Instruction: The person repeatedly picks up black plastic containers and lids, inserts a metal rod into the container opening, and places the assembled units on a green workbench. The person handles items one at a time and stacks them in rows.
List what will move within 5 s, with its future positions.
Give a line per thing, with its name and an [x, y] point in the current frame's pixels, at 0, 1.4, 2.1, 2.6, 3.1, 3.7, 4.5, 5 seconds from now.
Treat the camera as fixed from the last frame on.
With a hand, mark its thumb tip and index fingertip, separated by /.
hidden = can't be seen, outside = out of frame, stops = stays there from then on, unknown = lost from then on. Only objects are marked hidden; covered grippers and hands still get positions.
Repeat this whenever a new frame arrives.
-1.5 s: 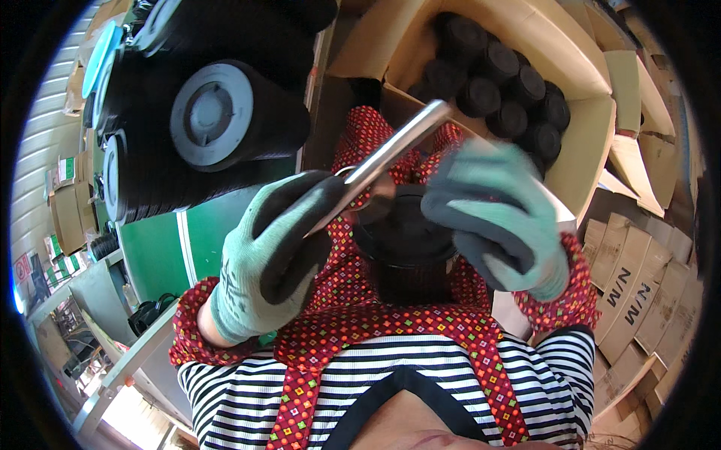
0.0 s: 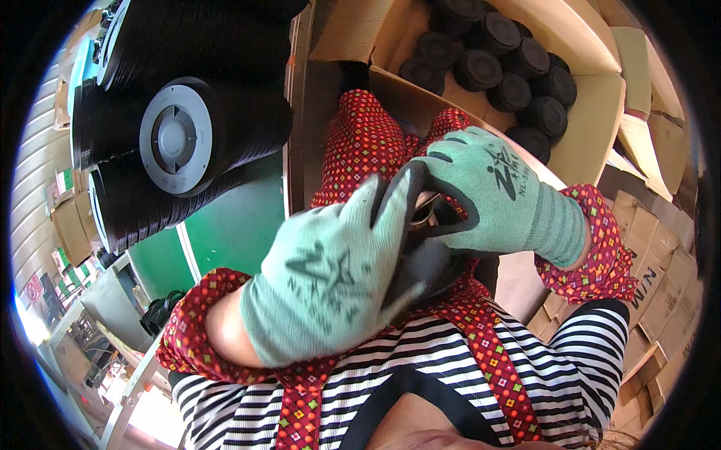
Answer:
metal T-handle socket wrench: [421, 207] [406, 202] [419, 202] [316, 222] [265, 183] [238, 219] stops
glossy black thermos jug: [445, 256] [445, 256] [445, 256] [420, 236] [427, 203] [264, 225] [145, 184] [145, 181]
left hand: [386, 263]/[393, 167] [505, 256]/[528, 192] [412, 351]/[429, 321] [326, 219]/[322, 185] [297, 180]/[277, 152] [269, 286]/[237, 260] [149, 187]/[149, 208] [151, 251]/[158, 271]
right hand: [422, 229]/[420, 180] [355, 199]/[316, 191] [406, 162]/[395, 139] [469, 212]/[442, 157] [468, 182]/[469, 132] [314, 156]/[294, 163] [338, 182]/[328, 170] [322, 192]/[312, 180]

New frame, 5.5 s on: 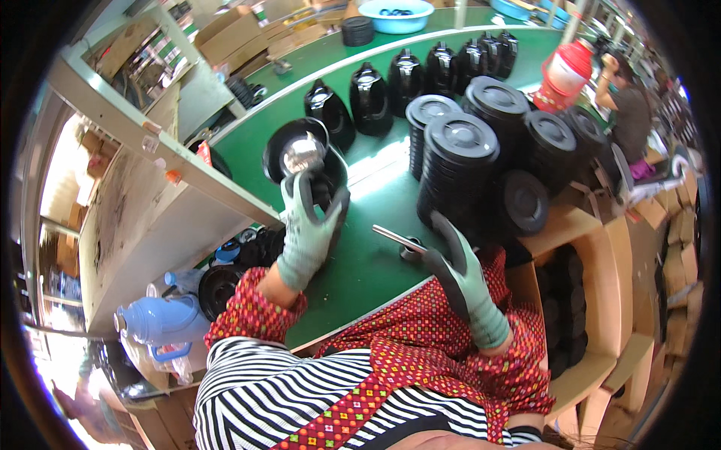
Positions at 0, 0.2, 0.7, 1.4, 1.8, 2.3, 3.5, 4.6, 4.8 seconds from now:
glossy black thermos jug: [305, 166] [356, 213] [479, 318] [418, 289] [430, 279] [462, 318] [492, 330] [489, 338] [484, 346]
round black plastic base lid: [525, 202] [525, 202] [525, 202] [524, 196] [524, 224] [525, 349] [541, 365] [522, 366] [536, 389]
left hand: [338, 197]/[313, 167] [378, 274]/[366, 221] [410, 284]/[422, 271] [415, 282]/[433, 274] [416, 272]/[434, 263] [429, 296]/[445, 284] [445, 307]/[463, 281] [461, 303]/[476, 271] [464, 330]/[490, 312]
right hand: [425, 256]/[438, 221] [416, 223]/[425, 203] [522, 352]/[518, 295] [500, 207]/[529, 169] [497, 250]/[534, 195] [484, 378]/[534, 312] [518, 365]/[548, 317] [542, 337]/[528, 310] [476, 415]/[534, 369]

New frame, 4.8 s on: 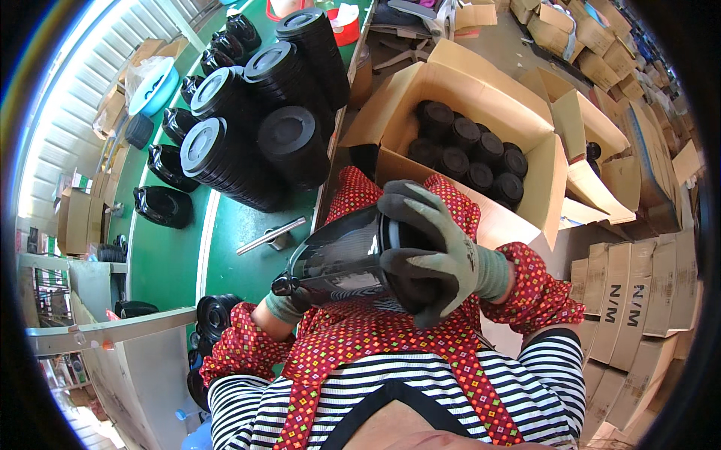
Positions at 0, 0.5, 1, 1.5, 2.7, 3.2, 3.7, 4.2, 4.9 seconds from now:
metal T-handle socket wrench: [275, 236] [275, 236] [275, 236] [275, 236] [400, 226] [400, 221] [399, 215] [398, 210] [404, 208]
glossy black thermos jug: [349, 261] [371, 231] [425, 226] [438, 225] [397, 217] stops
round black plastic base lid: [406, 256] [439, 227] [458, 205] [477, 181] [395, 197] stops
left hand: [361, 257]/[368, 222] [333, 227]/[329, 197] [397, 288]/[383, 210] [389, 314]/[390, 274] [390, 221]/[398, 160] [465, 228]/[473, 198] [480, 225]/[485, 198] [486, 281]/[494, 247] [399, 247]/[380, 177]
right hand: [413, 320]/[390, 240] [431, 202]/[408, 195] [402, 242]/[399, 194] [473, 178]/[465, 172] [381, 189]/[372, 167] [396, 215]/[380, 197] [403, 217]/[387, 201] [382, 221]/[369, 203] [400, 238]/[393, 196]

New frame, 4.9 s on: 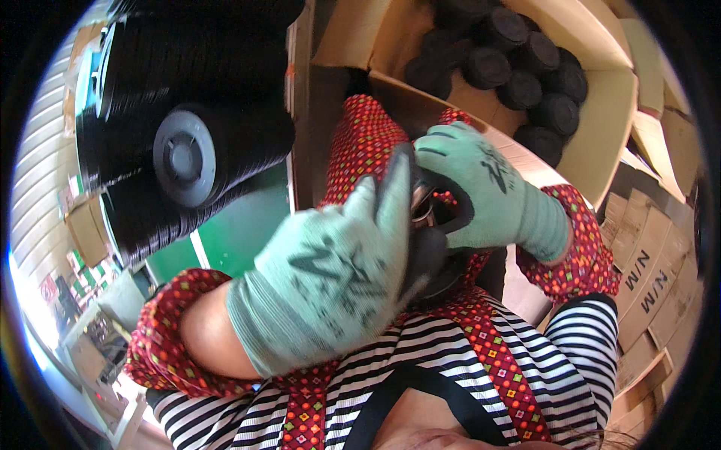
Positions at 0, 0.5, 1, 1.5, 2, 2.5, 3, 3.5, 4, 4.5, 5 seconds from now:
metal T-handle socket wrench: [421, 206] [431, 174] [380, 130] [276, 185] [257, 209] stops
glossy black thermos jug: [442, 264] [442, 264] [442, 264] [404, 207] [307, 229] [169, 286] [138, 210] stops
glossy black thermos jug: [164, 266] [164, 266] [164, 266] [164, 266] [164, 266] [164, 266] [164, 266] [164, 266] [162, 264] [154, 274] [288, 248]
round black plastic base lid: [442, 253] [442, 253] [442, 253] [418, 162] hidden hidden hidden hidden hidden hidden hidden
left hand: [406, 265]/[388, 152] [387, 165]/[408, 133] [350, 170]/[337, 129] [278, 204]/[271, 204] [331, 285]/[284, 234] [199, 271]/[202, 259] [141, 194]/[148, 194] [149, 223]/[150, 254] [161, 232]/[156, 254] [184, 251]/[166, 252] [228, 263]/[191, 257]
right hand: [413, 237]/[410, 173] [442, 243]/[478, 185] [443, 144]/[433, 63] [449, 201]/[452, 139] [375, 111]/[339, 121] [287, 176]/[286, 163] [321, 189]/[309, 175] [319, 190]/[308, 177] [317, 192]/[307, 180] [231, 221]/[222, 173] [331, 224]/[316, 177]

